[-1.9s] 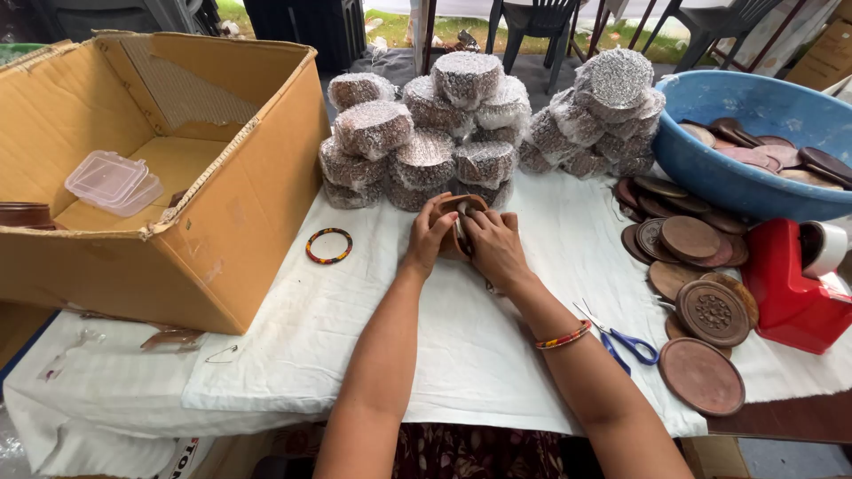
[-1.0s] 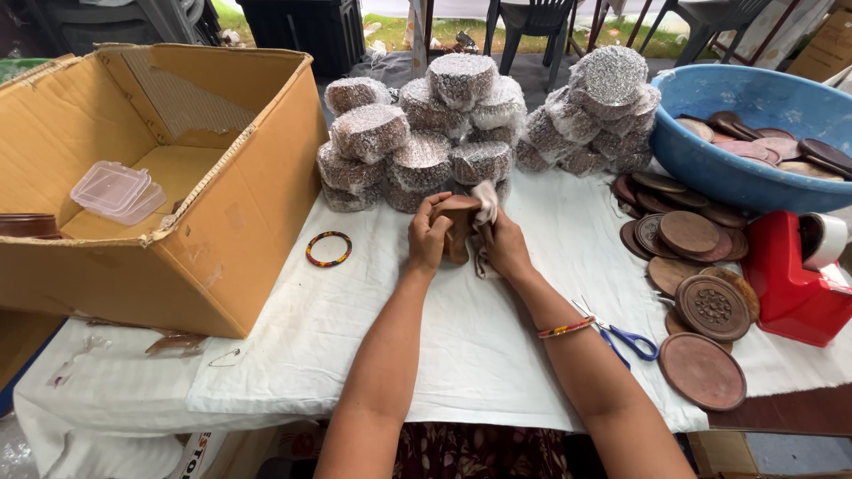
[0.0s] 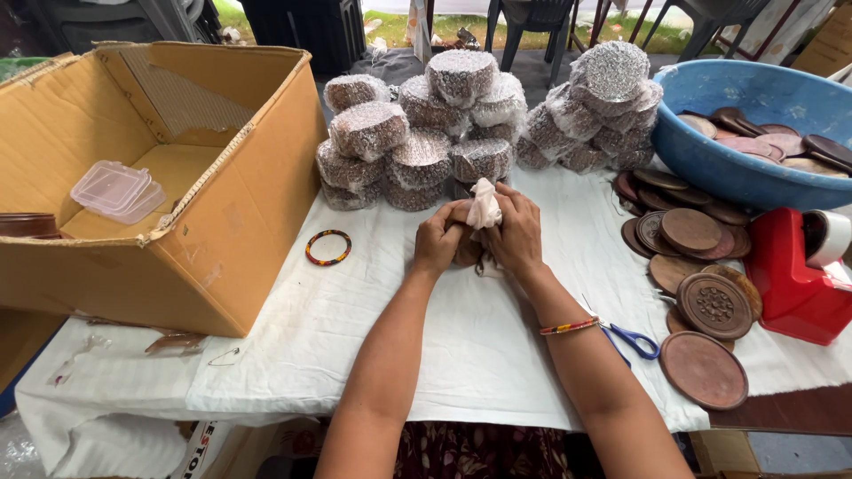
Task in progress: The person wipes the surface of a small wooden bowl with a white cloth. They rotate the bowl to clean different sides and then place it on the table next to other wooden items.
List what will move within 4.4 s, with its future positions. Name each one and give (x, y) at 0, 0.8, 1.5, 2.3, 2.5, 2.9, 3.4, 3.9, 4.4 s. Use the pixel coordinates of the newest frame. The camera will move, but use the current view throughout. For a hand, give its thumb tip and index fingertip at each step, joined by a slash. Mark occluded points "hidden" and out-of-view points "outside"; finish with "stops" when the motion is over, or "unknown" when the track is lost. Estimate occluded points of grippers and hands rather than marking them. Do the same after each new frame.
small wooden bowl: (465, 239) (463, 220) (462, 230) (455, 243) (458, 231) stops
white cloth: (483, 209) (500, 214) (476, 219) (486, 196) (474, 217) (488, 223) (474, 218) stops
left hand: (459, 221)/(466, 201) (461, 221)/(460, 200) (466, 219)/(465, 201) (453, 214)/(457, 203) (464, 215)/(462, 201) (477, 229)/(469, 209) (463, 216)/(461, 207) stops
right hand: (484, 216)/(493, 192) (518, 204)/(513, 186) (487, 214)/(482, 188) (441, 237)/(452, 226) (466, 212)/(470, 202) (496, 205)/(486, 200) (471, 209)/(474, 185) (471, 220)/(468, 190) (478, 206)/(478, 184)

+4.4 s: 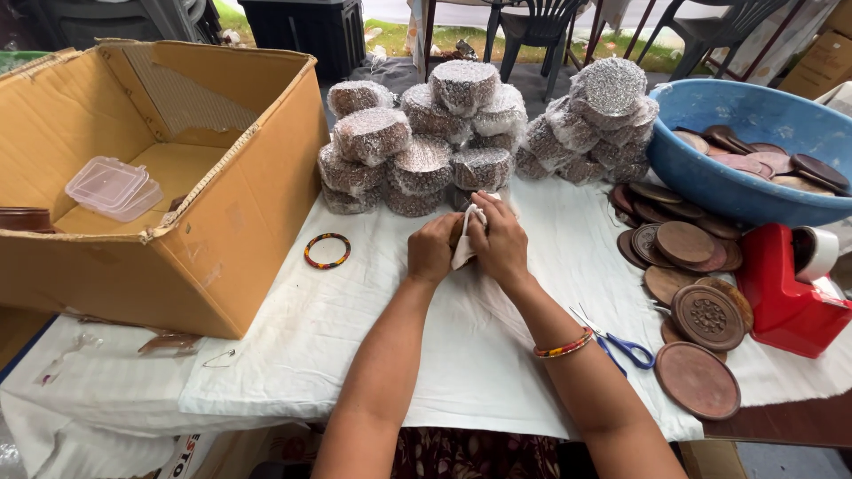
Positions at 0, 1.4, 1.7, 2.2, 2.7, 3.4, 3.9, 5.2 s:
small wooden bowl: (457, 236) (464, 226) (463, 220) (467, 220) (460, 220) (458, 225) (465, 227) (469, 224)
white cloth: (469, 230) (499, 217) (486, 225) (493, 217) (468, 228) (490, 217) (469, 258) (469, 252)
left hand: (459, 224)/(459, 215) (463, 221)/(441, 190) (448, 208)/(447, 201) (467, 221)/(461, 197) (456, 215)/(451, 201) (465, 225)/(448, 198) (463, 222)/(447, 206) (467, 226)/(443, 193)
right hand: (475, 216)/(475, 194) (508, 214)/(522, 206) (455, 264)/(447, 249) (471, 243)/(478, 233) (476, 223)/(479, 215) (458, 253)/(469, 224) (459, 259)/(457, 237) (467, 251)/(464, 232)

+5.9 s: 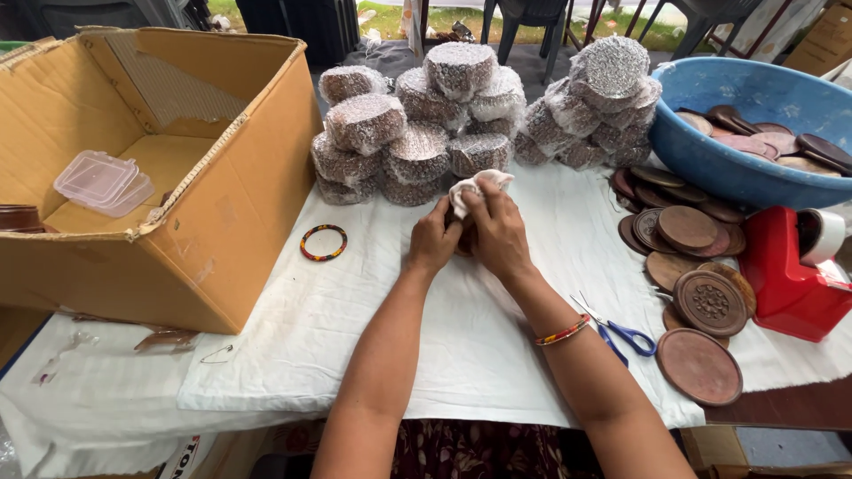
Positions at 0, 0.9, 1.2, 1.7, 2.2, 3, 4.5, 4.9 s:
small wooden bowl: (463, 233) (468, 210) (468, 212) (474, 216) (463, 207) (462, 214) (461, 214) (467, 213)
white cloth: (477, 190) (473, 218) (465, 219) (512, 198) (493, 205) (485, 186) (485, 207) (485, 212)
left hand: (455, 219)/(456, 194) (462, 219)/(461, 196) (460, 215)/(456, 194) (466, 223)/(458, 203) (450, 217)/(441, 191) (457, 223)/(450, 195) (463, 210)/(453, 192) (480, 223)/(459, 187)
right hand: (472, 214)/(467, 189) (461, 244)/(463, 241) (465, 233)/(471, 233) (526, 201)/(519, 192) (464, 242)/(461, 239) (473, 224)/(475, 186) (467, 239)/(460, 219) (465, 241)/(472, 231)

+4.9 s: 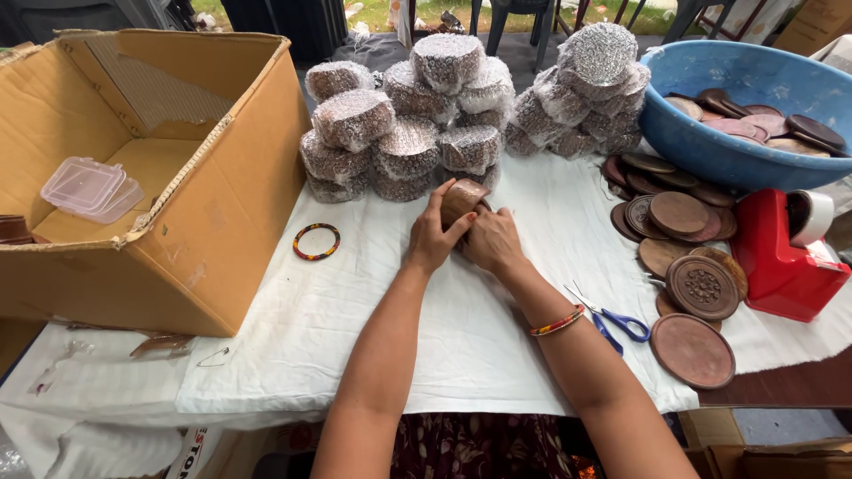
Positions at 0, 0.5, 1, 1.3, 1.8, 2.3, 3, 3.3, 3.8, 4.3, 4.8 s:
small wooden bowl: (461, 205) (452, 203) (452, 205) (451, 205) (457, 209) (469, 207) (449, 217) (453, 206) (453, 207) (452, 220) (456, 208)
white cloth: (478, 203) (479, 208) (463, 209) (463, 210) (480, 207) (473, 215) (445, 228) (483, 192) (475, 198) (451, 223) (450, 230)
left hand: (473, 214)/(452, 179) (459, 208)/(440, 175) (450, 207)/(437, 185) (444, 207)/(435, 180) (447, 200)/(438, 181) (470, 212)/(457, 181) (439, 195)/(439, 188) (458, 211)/(441, 182) (457, 208)/(446, 187) (444, 194)/(451, 190) (449, 199)/(452, 186)
right hand: (459, 233)/(466, 222) (460, 231)/(457, 201) (456, 228)/(466, 211) (462, 224)/(466, 215) (455, 233)/(446, 211) (462, 229)/(471, 233) (445, 239)/(442, 204) (467, 224)/(464, 195) (463, 224)/(467, 196) (457, 228)/(454, 207) (456, 239)/(469, 228)

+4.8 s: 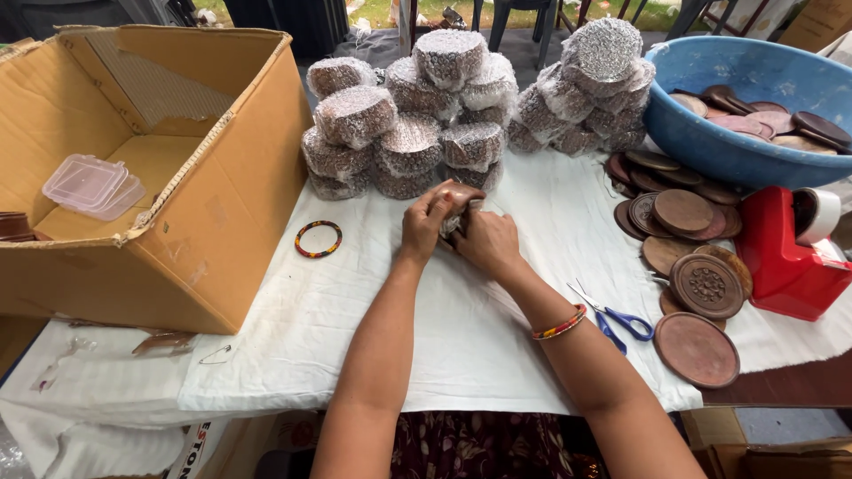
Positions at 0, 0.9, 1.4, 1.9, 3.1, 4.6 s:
small wooden bowl: (455, 204) (439, 198) (442, 198) (436, 209) (456, 200) (471, 236)
white cloth: (450, 226) (456, 208) (460, 198) (471, 235) (470, 215) (473, 201)
left hand: (449, 194)/(451, 182) (432, 186)/(422, 175) (442, 191)/(430, 176) (416, 186)/(411, 180) (411, 192)/(445, 187) (459, 199)/(470, 201)
right hand: (456, 235)/(469, 224) (439, 230)/(433, 199) (442, 233)/(449, 200) (470, 210)/(453, 204) (419, 242)/(413, 204) (482, 192)/(473, 185)

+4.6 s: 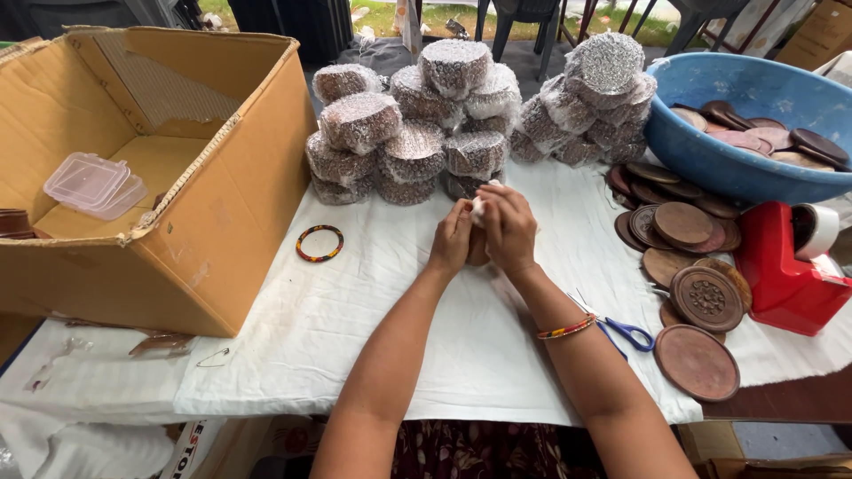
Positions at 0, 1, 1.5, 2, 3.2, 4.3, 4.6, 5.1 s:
small wooden bowl: (477, 243) (486, 223) (480, 219) (476, 218) (464, 227) (476, 229) stops
white cloth: (481, 209) (498, 219) (480, 202) (504, 235) (481, 204) (465, 223) (505, 232) (479, 194)
left hand: (466, 207)/(477, 209) (500, 238)/(485, 228) (417, 193)/(465, 195) (478, 213)/(458, 206) (430, 199)/(452, 194) (443, 204)/(461, 200) (466, 207)/(471, 198) (438, 197)/(447, 194)
right hand: (489, 200)/(481, 193) (517, 190)/(507, 190) (438, 234)/(436, 202) (510, 192)/(506, 190) (441, 237)/(436, 206) (459, 209)/(463, 192) (509, 194)/(511, 203) (452, 214)/(451, 191)

